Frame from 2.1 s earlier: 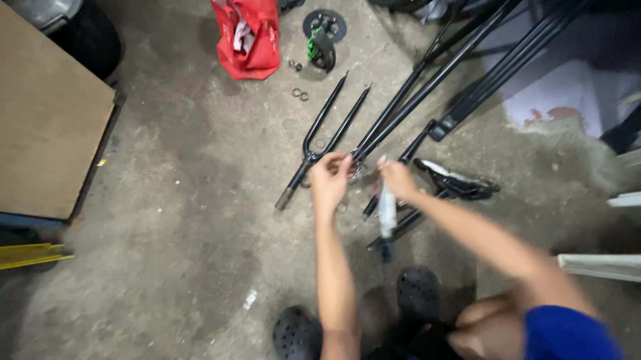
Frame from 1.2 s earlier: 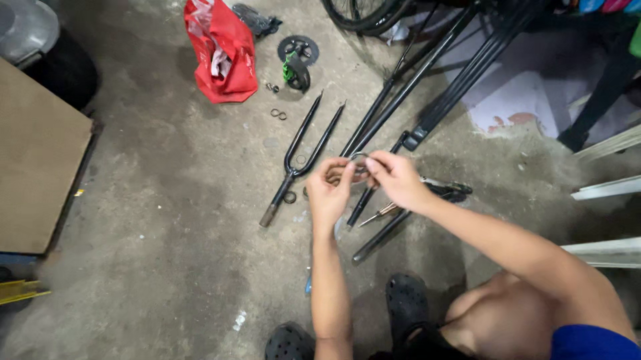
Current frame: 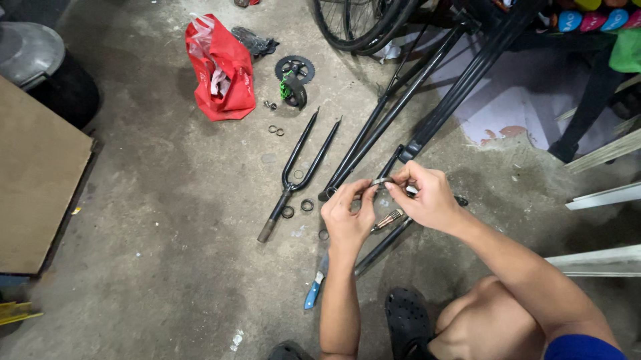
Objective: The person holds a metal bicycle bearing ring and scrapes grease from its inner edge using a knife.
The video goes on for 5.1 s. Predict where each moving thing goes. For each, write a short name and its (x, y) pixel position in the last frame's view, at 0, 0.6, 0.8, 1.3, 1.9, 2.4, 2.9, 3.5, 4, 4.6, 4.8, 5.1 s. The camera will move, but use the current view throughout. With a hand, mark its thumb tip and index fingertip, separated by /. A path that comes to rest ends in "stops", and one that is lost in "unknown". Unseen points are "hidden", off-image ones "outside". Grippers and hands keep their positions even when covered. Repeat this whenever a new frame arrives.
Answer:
metal bearing ring: (382, 183) (382, 184) (384, 187) (399, 198) (406, 200) (408, 200) (407, 206) (405, 212) (402, 210) (403, 211) (404, 208) (405, 202)
left hand: (371, 186)/(367, 182) (372, 187)/(367, 183) (375, 190)/(369, 186) (394, 212)/(394, 209) (401, 210)/(401, 212) (399, 216)/(397, 206) (397, 210)/(391, 201) (394, 218)/(392, 210) (390, 213)/(392, 210) (389, 214)/(390, 212) (390, 213)/(391, 210) (389, 206)/(391, 200)
right hand: (389, 185)/(400, 184) (389, 187)/(400, 186) (393, 190)/(400, 184) (420, 205)/(405, 191) (423, 202)/(412, 192) (425, 202)/(415, 192) (420, 210)/(415, 194) (423, 213)/(416, 206) (420, 209)/(411, 204) (419, 211)/(412, 206) (419, 206)/(411, 200) (424, 197)/(414, 192)

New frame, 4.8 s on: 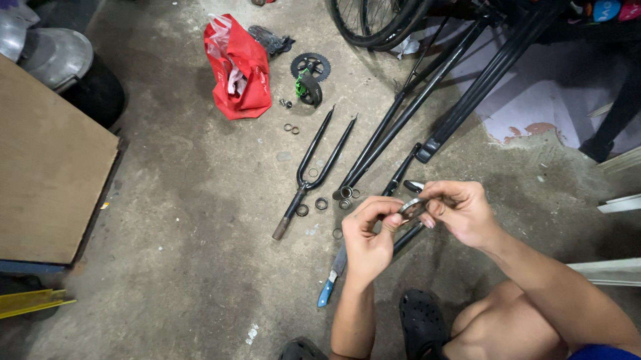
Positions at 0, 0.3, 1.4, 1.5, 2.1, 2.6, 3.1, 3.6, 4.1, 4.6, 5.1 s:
left hand: (398, 213)/(399, 209) (397, 206)/(399, 200) (394, 200)/(395, 199) (393, 199)/(395, 199) (394, 200)/(396, 200) (399, 204)/(397, 200) (397, 204)/(393, 194) (394, 202)/(393, 193) (396, 208)/(395, 196) stops
right hand: (429, 206)/(420, 200) (434, 197)/(423, 192) (427, 195)/(418, 187) (427, 195)/(418, 187) (427, 194)/(417, 186) (430, 194)/(421, 185) (426, 198)/(421, 187) (424, 198)/(421, 189) (426, 197)/(420, 185) (426, 199)/(421, 190) (422, 198)/(417, 190)

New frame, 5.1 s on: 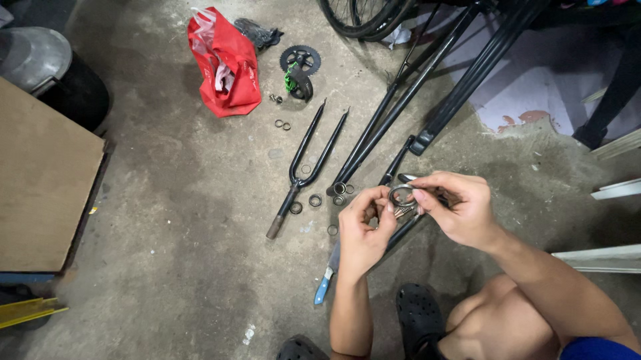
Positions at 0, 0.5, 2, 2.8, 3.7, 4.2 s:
metal bearing ring: (403, 196) (404, 188) (339, 173) (322, 182) (335, 183) (331, 359)
knife with blue handle: (330, 266) (330, 266) (330, 266) (330, 256) (369, 203) (412, 193)
left hand: (391, 205)/(390, 195) (393, 200)/(388, 188) (335, 176)/(338, 167) (319, 181)/(321, 174) (329, 185)/(334, 175) (325, 342)/(348, 350)
right hand: (418, 193)/(413, 184) (419, 185)/(416, 174) (359, 170)/(357, 175) (322, 246)/(333, 255) (395, 162)/(391, 170) (444, 163)/(432, 170)

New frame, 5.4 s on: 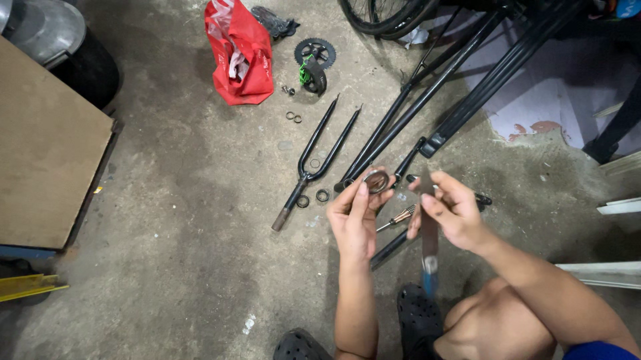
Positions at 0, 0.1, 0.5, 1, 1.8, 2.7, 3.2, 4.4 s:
metal bearing ring: (376, 182) (379, 178) (381, 180) (380, 193) (383, 189) (368, 191) (370, 202) (372, 208)
knife with blue handle: (429, 238) (431, 255) (435, 261) (446, 261) (462, 273) (462, 272) hidden hidden
left hand: (364, 186)/(373, 171) (364, 184)/(377, 170) (371, 189)/(376, 162) (360, 200)/(384, 173) (365, 196)/(388, 172) (341, 197)/(379, 180) (356, 180)/(377, 202) (363, 194)/(378, 203)
right hand: (426, 198)/(415, 187) (422, 201)/(411, 186) (427, 198)/(418, 194) (421, 212)/(417, 211) (411, 222)/(393, 196) (410, 224)/(392, 202) (413, 221)/(397, 203) (393, 236)/(374, 217)

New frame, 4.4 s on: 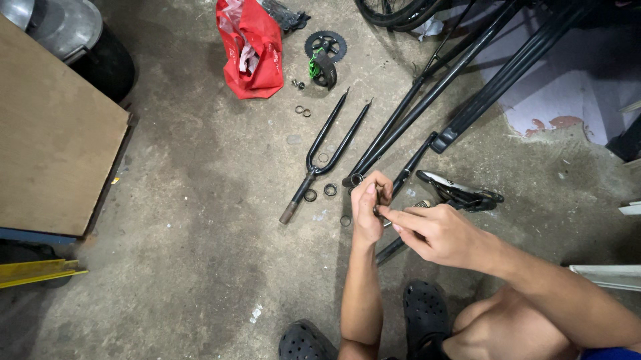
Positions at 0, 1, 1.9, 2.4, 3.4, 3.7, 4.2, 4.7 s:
metal bearing ring: (379, 201) (388, 210) (379, 205) (389, 217) (396, 201) (404, 198) (410, 187) (413, 193)
knife with blue handle: hidden hidden (461, 274) (464, 278) (445, 258) (449, 249) (451, 227) (457, 235)
left hand: (370, 186)/(385, 196) (384, 188)/(392, 203) (380, 219)/(372, 197) (399, 236)/(374, 211) (411, 217)/(393, 194) (422, 216)/(408, 181) (404, 188)/(399, 181) (403, 192)/(402, 188)
right hand: (399, 230)/(381, 210) (404, 228)/(392, 218) (424, 216)/(404, 196) (416, 219)/(392, 204) (423, 203)/(414, 199) (420, 203)/(421, 203) (421, 189)/(423, 188) (427, 194)/(428, 194)

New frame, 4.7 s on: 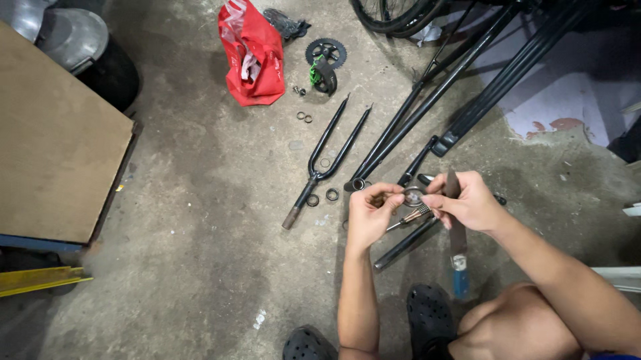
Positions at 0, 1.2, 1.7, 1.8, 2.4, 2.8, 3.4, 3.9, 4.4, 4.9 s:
metal bearing ring: (413, 196) (400, 191) (397, 181) (399, 182) (399, 185) (401, 186) (401, 191) (403, 195) (401, 192) (400, 189)
knife with blue handle: (457, 238) (468, 247) (468, 269) (474, 272) (490, 277) (490, 276) (494, 278) (492, 277) (476, 277) (464, 276)
left hand: (402, 195)/(402, 191) (394, 205)/(391, 178) (391, 184)/(396, 171) (390, 184)/(392, 169) (390, 184)/(393, 168) (390, 187)/(395, 171) (383, 193)/(394, 177) (387, 199)/(394, 186) (386, 204)/(393, 186) (388, 198)/(391, 185)
right hand: (426, 197)/(428, 197) (447, 195)/(432, 178) (421, 196)/(405, 173) (422, 194)/(405, 174) (428, 195)/(404, 187) (427, 194)/(404, 187) (426, 198)/(402, 191) (425, 197)/(401, 189) (422, 194)/(402, 187) (419, 189)/(401, 183)

